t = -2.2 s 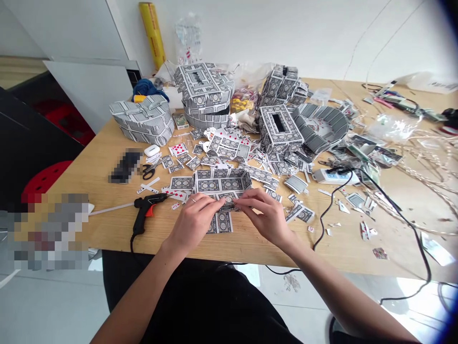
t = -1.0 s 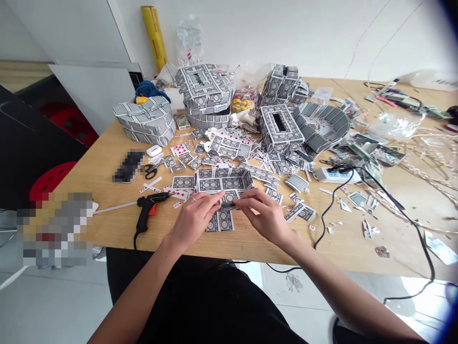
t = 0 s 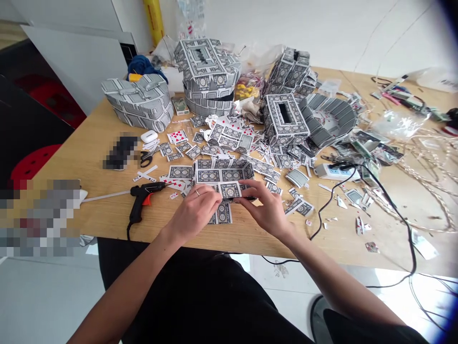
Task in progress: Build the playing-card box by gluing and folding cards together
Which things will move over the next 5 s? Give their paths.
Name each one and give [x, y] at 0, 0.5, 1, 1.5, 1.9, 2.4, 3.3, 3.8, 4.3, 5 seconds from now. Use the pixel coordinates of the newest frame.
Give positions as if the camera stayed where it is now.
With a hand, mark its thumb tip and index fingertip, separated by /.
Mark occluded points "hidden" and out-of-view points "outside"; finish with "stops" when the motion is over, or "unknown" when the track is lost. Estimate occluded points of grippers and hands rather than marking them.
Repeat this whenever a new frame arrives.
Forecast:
left hand: [218, 199]/[221, 205] [220, 199]/[227, 195] [219, 201]/[228, 198] [221, 202]/[226, 202] [220, 204]/[226, 200] [222, 204]/[226, 203] [219, 208]/[226, 198] [217, 217]/[225, 198] [137, 160]/[114, 148] [118, 171]/[108, 151]
right hand: [237, 198]/[239, 184] [235, 200]/[238, 183] [238, 198]/[234, 202] [238, 205]/[230, 201] [239, 206]/[227, 200] [240, 203]/[228, 202] [227, 202]/[224, 184] [225, 198]/[219, 186] stops

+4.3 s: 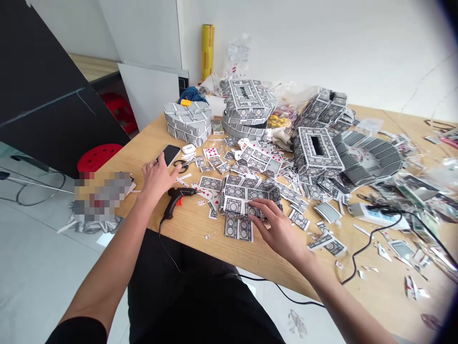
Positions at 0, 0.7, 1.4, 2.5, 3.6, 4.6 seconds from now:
left hand: [180, 166]/[164, 153] [163, 172]/[159, 155] [163, 170]/[159, 150] [166, 171]/[162, 152] [164, 170]/[160, 152] [196, 186]/[201, 176]

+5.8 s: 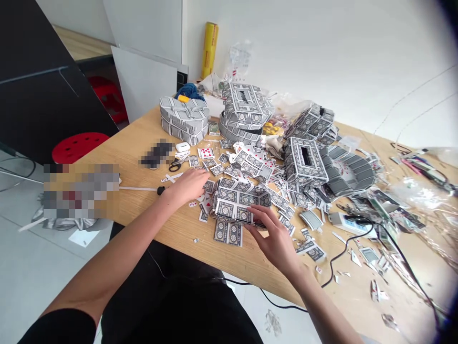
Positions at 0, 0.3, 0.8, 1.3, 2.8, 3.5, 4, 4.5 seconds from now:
black-patterned playing card: [209, 186] [208, 184] [212, 182] [224, 226] [228, 231] [228, 227] [232, 230] [238, 238]
left hand: [200, 187]/[207, 183] [202, 184]/[208, 181] [212, 179]/[204, 178] [222, 218]/[217, 208] [157, 166]/[157, 151] [159, 166]/[158, 154] [175, 178]/[179, 169] [224, 245]/[231, 235]
right hand: [248, 224]/[246, 211] [247, 224]/[246, 210] [243, 223]/[243, 210] [231, 254]/[235, 214] [235, 231]/[234, 228] [235, 229]/[235, 226] [239, 230]/[238, 228] [240, 247]/[240, 246]

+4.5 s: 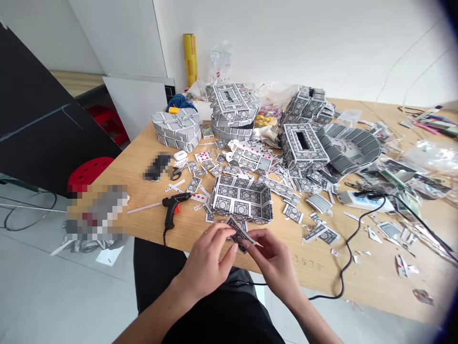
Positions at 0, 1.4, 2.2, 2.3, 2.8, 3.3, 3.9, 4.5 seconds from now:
black-patterned playing card: [241, 232] [250, 232] [235, 226] stops
left hand: [230, 241]/[235, 230] [147, 186]/[147, 183] [158, 176]/[158, 171] [159, 177]/[159, 171] [156, 180]/[150, 171] [160, 178]/[158, 170] [159, 178]/[153, 168] [160, 179]/[157, 170]
right hand: [245, 241]/[247, 240] [258, 233]/[259, 236] [241, 222]/[243, 226] stops

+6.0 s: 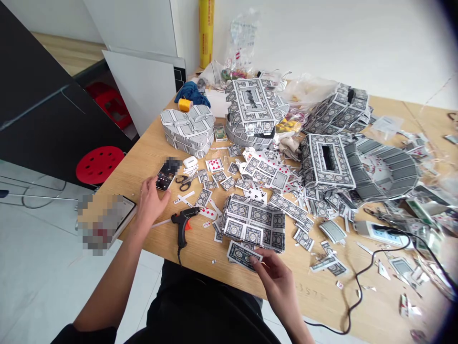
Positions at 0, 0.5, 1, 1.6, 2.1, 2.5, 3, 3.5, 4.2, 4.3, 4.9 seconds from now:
black-patterned playing card: [245, 256] [243, 257] [241, 254] [236, 255] [236, 255] [238, 256] [239, 266] [238, 273] [235, 280] [234, 282] [236, 277]
left hand: [169, 190]/[159, 177] [166, 193]/[157, 181] [225, 253]/[230, 236] [232, 261]/[237, 238] [239, 265]/[232, 249] [236, 258]/[238, 252] [239, 254]/[236, 253] [240, 257]/[234, 258] [241, 266]/[231, 268] [240, 266]/[230, 269] [241, 264]/[234, 266]
right hand: [252, 257]/[252, 254] [251, 259]/[251, 256] [249, 259]/[249, 257] [234, 267]/[233, 262] [235, 263]/[238, 245] [238, 259]/[241, 253] [245, 271]/[244, 258] [247, 277]/[245, 265] [248, 290]/[246, 277] [247, 293]/[245, 278] [247, 278]/[244, 280]

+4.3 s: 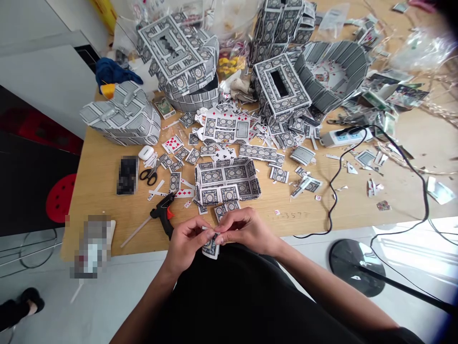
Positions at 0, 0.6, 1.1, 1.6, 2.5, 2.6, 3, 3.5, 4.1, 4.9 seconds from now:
black-patterned playing card: [211, 245] [215, 239] [215, 237] [215, 233] [221, 226] [222, 225] [230, 217] [238, 209] [252, 189] [252, 188]
left hand: [214, 229]/[211, 234] [217, 226]/[214, 230] [210, 227]/[207, 235] [213, 231]/[211, 240] [222, 229]/[221, 233] [224, 228]/[224, 230] [232, 227]/[228, 212] [238, 214]/[239, 214] [246, 196]/[251, 195] [244, 196]/[251, 196]
right hand: [218, 250]/[221, 236] [219, 237]/[223, 238] [221, 232]/[223, 238] [223, 229]/[226, 235] [223, 226]/[227, 223] [225, 225]/[228, 220] [242, 217]/[235, 209] [252, 209]/[248, 208] [266, 191]/[262, 194] [266, 195]/[263, 197]

